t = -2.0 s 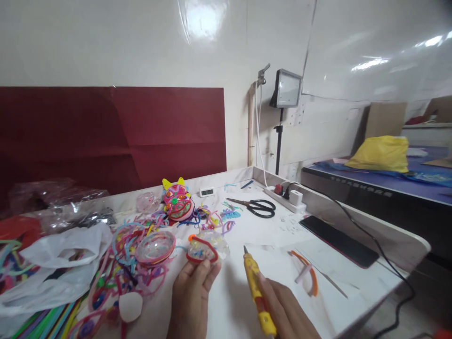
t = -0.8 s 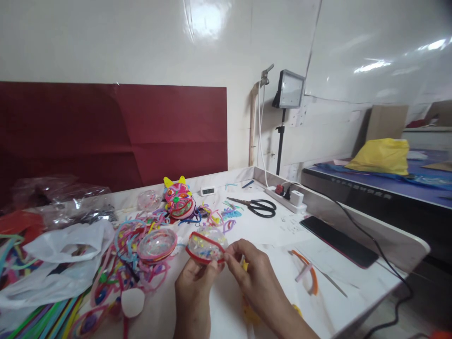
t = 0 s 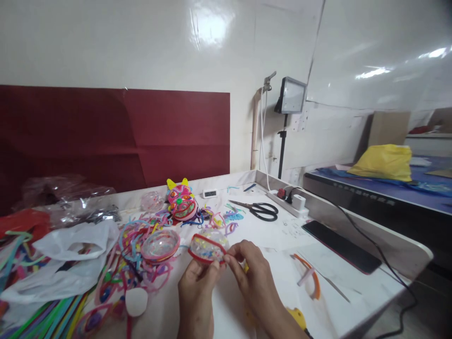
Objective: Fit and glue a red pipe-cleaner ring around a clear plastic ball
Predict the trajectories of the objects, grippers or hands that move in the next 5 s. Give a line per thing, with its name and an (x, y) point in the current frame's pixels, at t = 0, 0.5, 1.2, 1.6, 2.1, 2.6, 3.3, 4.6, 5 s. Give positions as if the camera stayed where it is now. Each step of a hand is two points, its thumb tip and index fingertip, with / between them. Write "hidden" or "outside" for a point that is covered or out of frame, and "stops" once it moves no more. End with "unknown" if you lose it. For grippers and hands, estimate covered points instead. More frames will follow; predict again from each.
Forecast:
clear plastic ball with red pipe-cleaner ring: (209, 247) (209, 247) (200, 246) (199, 244) (199, 243) (199, 243) (224, 239) (337, 229) (327, 224)
yellow hot glue gun: (286, 314) (286, 314) (286, 314) (286, 314) (286, 314) (286, 314) (286, 314) (278, 284) (272, 252)
left hand: (219, 256)/(214, 249) (219, 257)/(215, 249) (214, 254)/(206, 244) (217, 258)/(203, 247) (213, 256)/(201, 248) (212, 255)/(197, 250) (229, 274)/(220, 258) (262, 285)/(271, 293) (264, 254)/(267, 261)
right hand: (228, 254)/(229, 261) (228, 254)/(230, 262) (220, 253)/(222, 263) (214, 255)/(218, 270) (218, 257)/(215, 265) (215, 256)/(216, 261) (238, 247)/(241, 255) (366, 239)/(358, 241) (354, 232)/(345, 231)

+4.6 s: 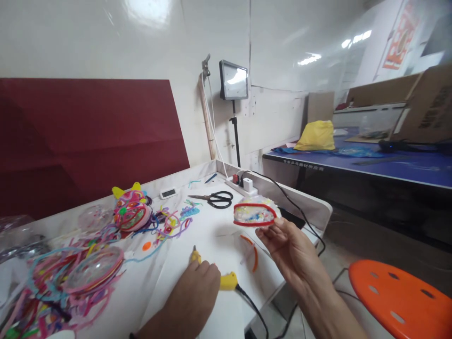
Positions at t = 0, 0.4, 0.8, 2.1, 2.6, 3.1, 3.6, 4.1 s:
clear plastic ball with red pipe-cleaner ring: (256, 213) (249, 209) (201, 204) (162, 237) (163, 240) (164, 240) (162, 236) (161, 233)
yellow hot glue gun: (215, 278) (215, 246) (204, 246) (196, 259) stops
left hand: (207, 281)/(217, 285) (212, 248)/(217, 253) (185, 243)/(192, 248) (161, 226)/(168, 231) (165, 231)/(166, 237) (165, 229)/(165, 238) (155, 221)/(165, 221) (143, 230)/(149, 229)
right hand: (273, 218)/(273, 219) (265, 213)/(265, 212) (216, 205)/(220, 209) (170, 230)/(179, 232) (168, 230)/(176, 234) (170, 233)/(179, 235) (174, 225)/(177, 228) (177, 224)/(181, 223)

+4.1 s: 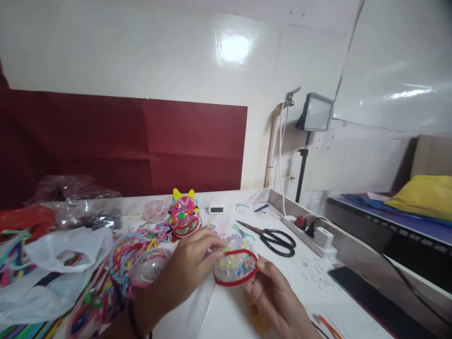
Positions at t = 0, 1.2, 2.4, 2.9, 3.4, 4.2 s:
left hand: (219, 251)/(226, 252) (218, 255)/(226, 265) (219, 258)/(227, 267) (220, 257)/(219, 252) (223, 258)/(215, 240) (223, 250)/(206, 242)
right hand: (253, 259)/(254, 258) (252, 259)/(250, 261) (254, 259)/(253, 260) (258, 260)/(258, 262) (258, 260)/(254, 250) (258, 260)/(251, 246)

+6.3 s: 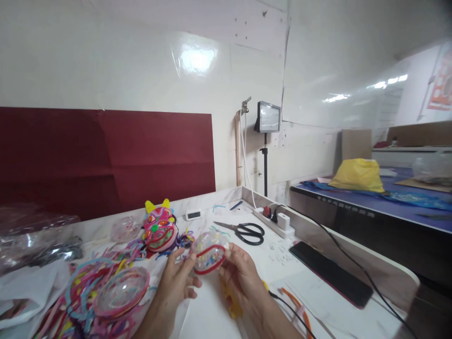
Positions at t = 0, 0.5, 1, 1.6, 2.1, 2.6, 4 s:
left hand: (195, 250)/(186, 248) (205, 252)/(210, 255) (208, 249)/(211, 254) (205, 252)/(210, 257) (206, 248)/(207, 259) (208, 248)/(207, 260) (190, 267)/(194, 268)
right hand: (224, 250)/(225, 253) (222, 252)/(225, 256) (222, 252)/(227, 257) (220, 254)/(225, 257) (220, 256)/(224, 257) (221, 255)/(225, 256) (229, 250)/(229, 244)

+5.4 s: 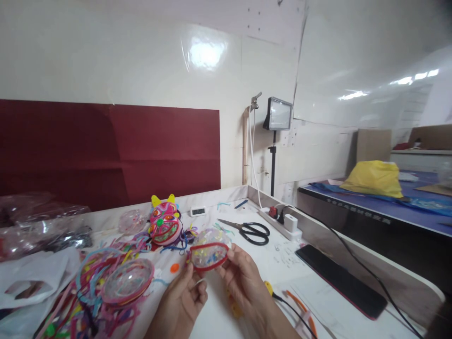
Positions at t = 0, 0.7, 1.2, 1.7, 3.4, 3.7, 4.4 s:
clear plastic ball with red pipe-cleaner ring: (210, 250) (219, 240) (217, 239) (206, 242) (185, 243) (191, 245) (197, 245)
yellow hot glue gun: (242, 301) (242, 301) (242, 301) (242, 301) hidden (234, 295) (229, 295)
left hand: (196, 266)/(193, 263) (229, 256)/(225, 249) (228, 249)/(226, 249) (213, 249)/(208, 253) (182, 254)/(179, 251) (188, 258)/(184, 253) (193, 257)/(191, 248)
right hand: (227, 249)/(227, 247) (231, 249)/(236, 253) (227, 250)/(229, 255) (218, 250)/(218, 264) unknown

